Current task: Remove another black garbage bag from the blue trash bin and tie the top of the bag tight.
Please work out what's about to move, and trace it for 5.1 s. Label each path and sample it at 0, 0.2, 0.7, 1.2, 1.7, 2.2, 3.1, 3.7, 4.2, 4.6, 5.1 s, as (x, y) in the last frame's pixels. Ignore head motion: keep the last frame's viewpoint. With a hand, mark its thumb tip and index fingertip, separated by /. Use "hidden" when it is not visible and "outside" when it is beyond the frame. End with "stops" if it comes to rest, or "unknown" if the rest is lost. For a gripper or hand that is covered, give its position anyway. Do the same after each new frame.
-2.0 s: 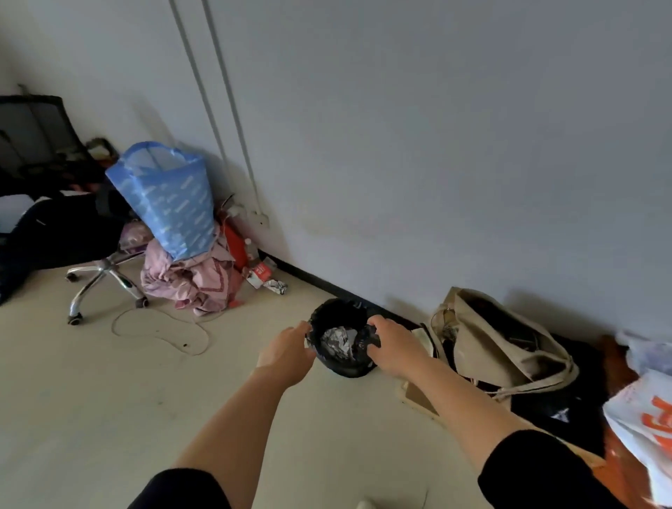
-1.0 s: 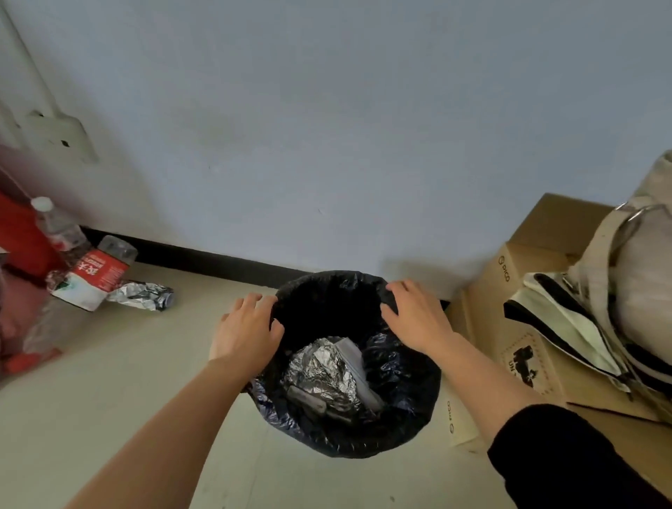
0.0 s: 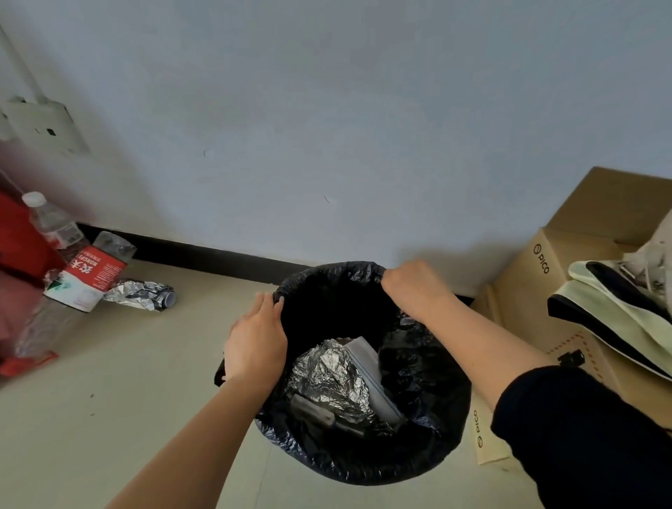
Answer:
black plastic garbage bag: (352, 373) (356, 369) (356, 365) (348, 360) (349, 363) (345, 363) (358, 373) (345, 366) (278, 298) (18, 292) (106, 401)
left hand: (273, 301)/(276, 306) (296, 307)/(300, 287) (353, 374)/(340, 309) (382, 473)/(378, 465) (331, 362)/(323, 389) (260, 371)/(245, 354) (317, 374)/(310, 366) (297, 334)/(299, 359) (189, 231)/(206, 251) outside (3, 406)/(27, 404)
right hand: (408, 276)/(400, 290) (377, 281)/(378, 285) (392, 319)/(435, 328) (438, 387)/(466, 398) (368, 364)/(419, 366) (376, 342)/(386, 341) (353, 369)/(388, 327) (380, 349)/(378, 340) (343, 230)/(376, 244) (134, 188)/(147, 179) (168, 374)/(174, 357)

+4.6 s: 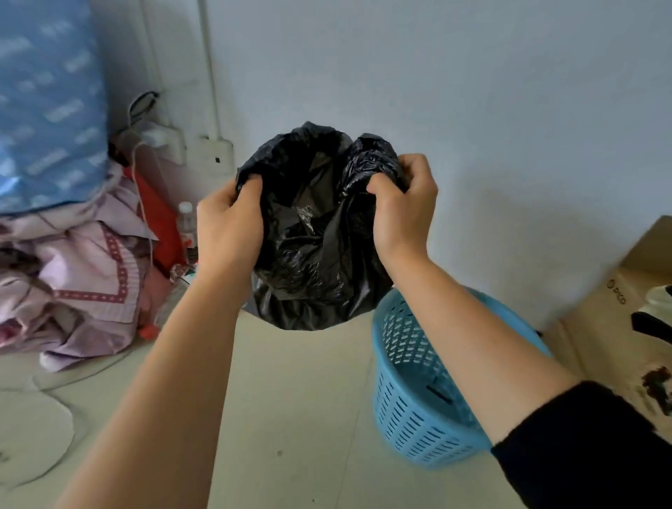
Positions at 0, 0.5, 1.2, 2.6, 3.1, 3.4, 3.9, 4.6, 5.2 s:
black plastic garbage bag: (317, 229) (250, 354) (245, 379) (238, 354) (242, 346) (245, 341) (244, 341) (245, 356) (260, 362)
left hand: (257, 174)/(277, 187) (200, 336)/(212, 339) (216, 353)/(196, 375) (210, 316)/(185, 329) (174, 325)/(159, 312) (147, 299)/(150, 277) (128, 261)/(143, 275) (158, 211)/(146, 229) (244, 235)/(232, 216)
right hand: (373, 182)/(387, 176) (301, 338)/(302, 328) (268, 340)/(287, 347) (271, 364)/(273, 358) (316, 286)/(313, 284) (335, 272)/(338, 274) (322, 233)/(322, 219) (330, 217)/(310, 208) (300, 226)/(302, 221)

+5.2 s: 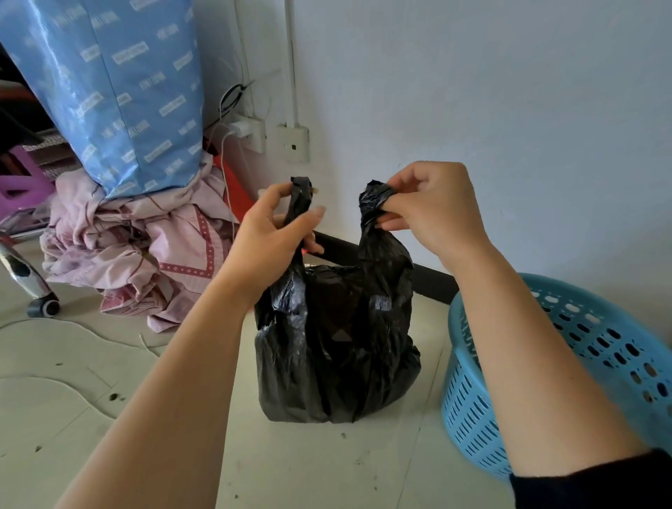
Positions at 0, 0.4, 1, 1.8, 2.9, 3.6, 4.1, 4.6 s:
black plastic garbage bag: (336, 338) (342, 340) (338, 340) (337, 342) (333, 350) (334, 348) (341, 354) (336, 355)
left hand: (326, 209)/(314, 191) (383, 255)/(338, 225) (338, 232)/(333, 237) (336, 238)/(338, 248) (341, 261)/(348, 259) (322, 271)/(326, 258) (312, 268)/(316, 251) (327, 278)/(333, 256)
right hand: (381, 202)/(384, 197) (361, 219)/(360, 202) (359, 207)/(372, 254) (347, 232)/(359, 254) (357, 302)/(361, 314) (340, 294)/(349, 281) (341, 291)/(343, 299) (338, 242)/(340, 260)

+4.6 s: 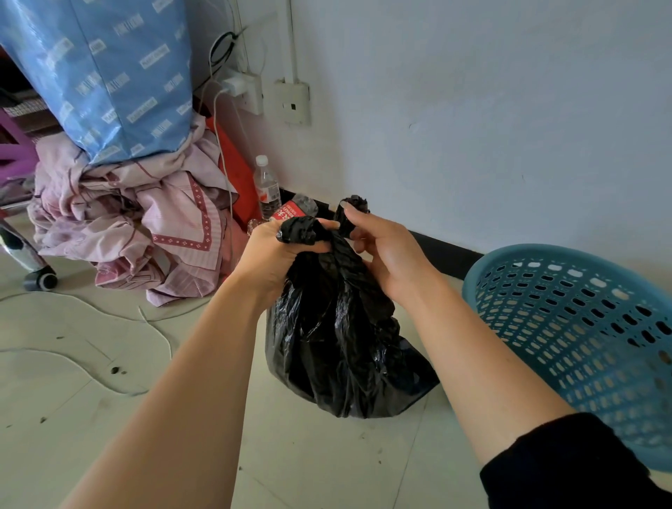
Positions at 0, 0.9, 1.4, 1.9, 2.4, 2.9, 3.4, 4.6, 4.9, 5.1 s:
black plastic garbage bag: (339, 334) (333, 337) (335, 339) (333, 339) (333, 351) (334, 359) (337, 359) (362, 355) (358, 350) (354, 350)
left hand: (329, 250)/(336, 225) (229, 275)/(244, 287) (297, 270)/(298, 287) (267, 283)/(274, 291) (251, 311)/(254, 316) (275, 269)/(283, 280) (318, 294)/(321, 287) (360, 304)/(352, 297) (349, 302)/(345, 295) (341, 308)/(329, 294)
right hand: (341, 210)/(343, 230) (392, 254)/(391, 255) (352, 270)/(351, 272) (344, 261)/(349, 287) (381, 284)/(380, 299) (366, 264)/(364, 275) (336, 266)/(346, 287) (340, 234)/(349, 247) (338, 231)/(340, 238) (331, 232)/(334, 236)

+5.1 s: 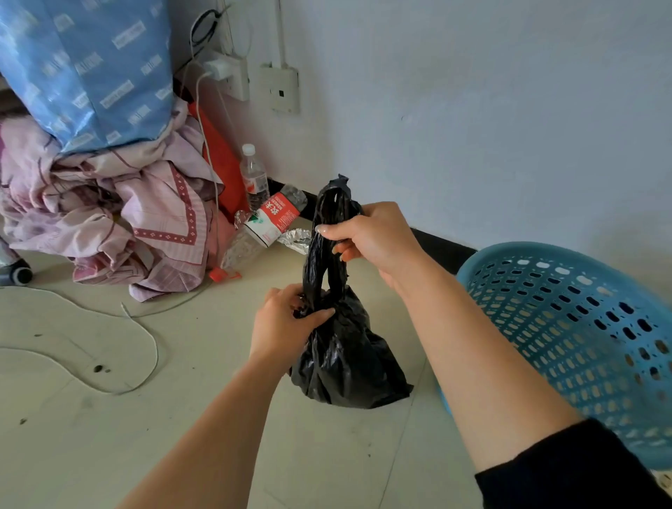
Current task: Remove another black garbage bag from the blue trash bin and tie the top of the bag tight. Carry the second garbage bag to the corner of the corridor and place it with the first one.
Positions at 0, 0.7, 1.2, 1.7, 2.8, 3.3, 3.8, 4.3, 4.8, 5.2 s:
left hand: (331, 307)/(319, 293) outside unknown

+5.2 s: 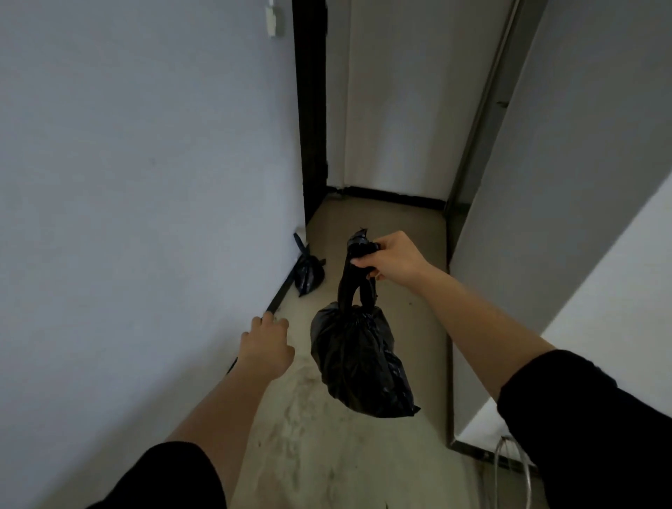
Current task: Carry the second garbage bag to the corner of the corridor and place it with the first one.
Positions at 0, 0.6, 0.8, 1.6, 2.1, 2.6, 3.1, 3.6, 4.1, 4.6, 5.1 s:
black plastic garbage bag: (357, 359) (331, 262) (323, 256) (307, 277) (299, 282) (297, 294) (300, 297) (300, 297) (300, 297) hidden hidden
left hand: (286, 345)/(284, 324) (284, 232)/(283, 227) (276, 226)/(275, 221) (273, 245)/(274, 237) (260, 251)/(266, 239) (259, 251)/(262, 244) (268, 239)/(266, 232) (252, 235)/(241, 236) (236, 279)/(218, 288) outside unknown
right hand: (354, 261)/(357, 263) (316, 193)/(319, 196) (308, 196)/(313, 200) (297, 233)/(303, 239) (293, 241)/(296, 244) (294, 259)/(295, 262) (282, 243)/(284, 245) (265, 227)/(263, 229) (239, 257)/(226, 261) (234, 505)/outside unknown

